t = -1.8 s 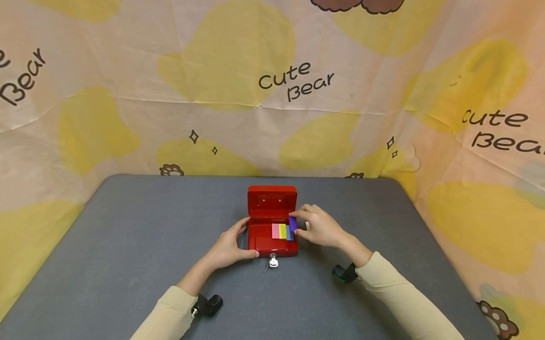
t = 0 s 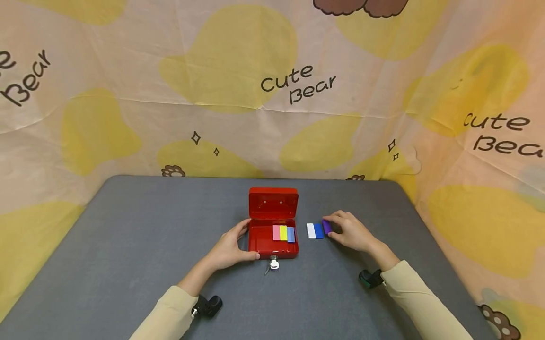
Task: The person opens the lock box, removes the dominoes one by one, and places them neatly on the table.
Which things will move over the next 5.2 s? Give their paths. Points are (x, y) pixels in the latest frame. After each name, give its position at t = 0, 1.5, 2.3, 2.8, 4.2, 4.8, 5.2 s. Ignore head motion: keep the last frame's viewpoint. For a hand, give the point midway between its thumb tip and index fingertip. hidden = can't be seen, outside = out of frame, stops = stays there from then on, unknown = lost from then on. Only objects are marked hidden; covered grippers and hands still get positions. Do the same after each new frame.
right hand: (323, 227) (321, 230) (318, 225) (308, 223) (280, 225) (273, 226) (273, 226)

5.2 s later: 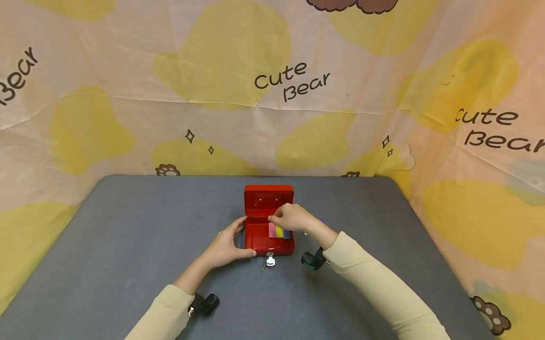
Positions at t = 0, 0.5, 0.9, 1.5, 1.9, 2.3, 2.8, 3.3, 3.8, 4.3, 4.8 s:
pink domino: (272, 230) (272, 231) (268, 232) (260, 232) (260, 231) (260, 231) (255, 231) (250, 231) stops
yellow domino: (279, 231) (279, 233) (274, 234) (267, 235) (267, 232) (267, 232) (262, 233) (258, 232) stops
light blue domino: (287, 233) (287, 236) (283, 237) (275, 239) (275, 236) (275, 236) (268, 238) stops
right hand: (269, 224) (269, 229) (263, 230) (255, 229) (264, 227) (266, 226) (260, 226) (256, 226) (255, 225) (250, 227) (246, 232)

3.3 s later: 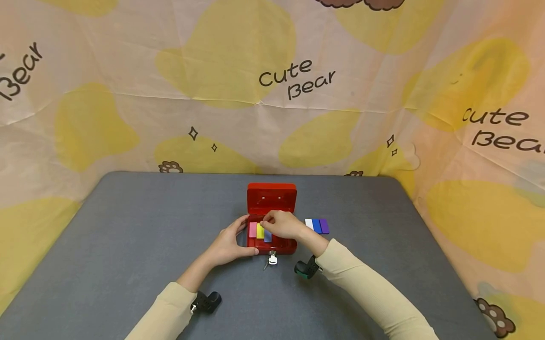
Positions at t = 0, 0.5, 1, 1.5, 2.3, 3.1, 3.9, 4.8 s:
right hand: (259, 224) (258, 223) (253, 226) (248, 230) stops

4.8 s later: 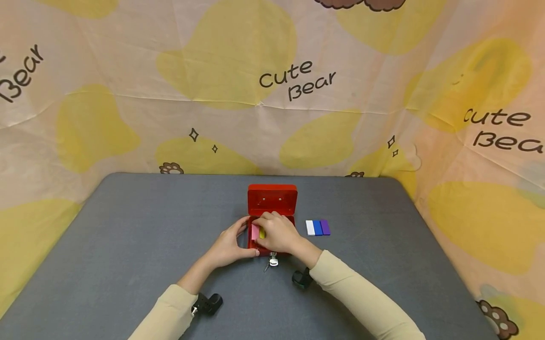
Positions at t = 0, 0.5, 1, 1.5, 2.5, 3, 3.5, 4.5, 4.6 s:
pink domino: (255, 232) (264, 230) (280, 226) (297, 222) (322, 222) (329, 223) (333, 225) stops
right hand: (250, 232) (259, 231) (276, 226) (293, 223) (317, 222) (325, 223) (330, 225) (329, 227) unknown

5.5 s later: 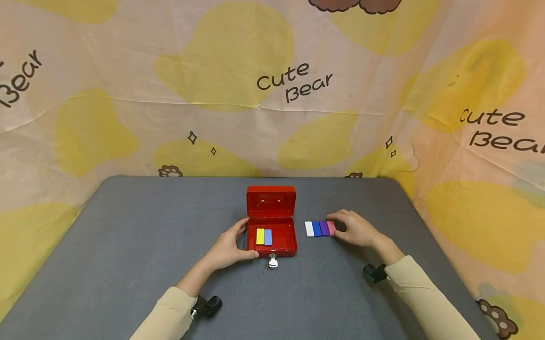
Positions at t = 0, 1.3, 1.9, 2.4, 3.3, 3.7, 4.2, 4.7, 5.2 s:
right hand: (327, 225) (292, 221) (275, 224) (264, 228) (254, 234) stops

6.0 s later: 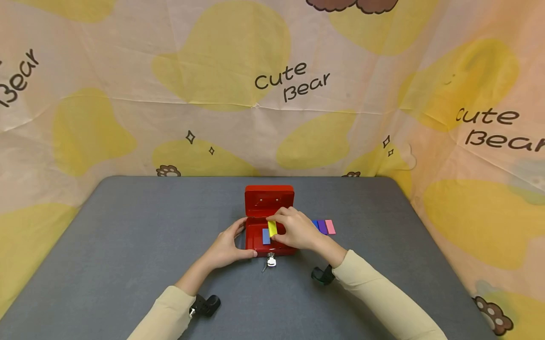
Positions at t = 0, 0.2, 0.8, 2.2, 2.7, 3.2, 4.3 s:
yellow domino: (272, 229) (278, 228) (297, 226) (331, 223) (336, 224) stops
right hand: (266, 230) (272, 229) (292, 227) (327, 223) (331, 224) stops

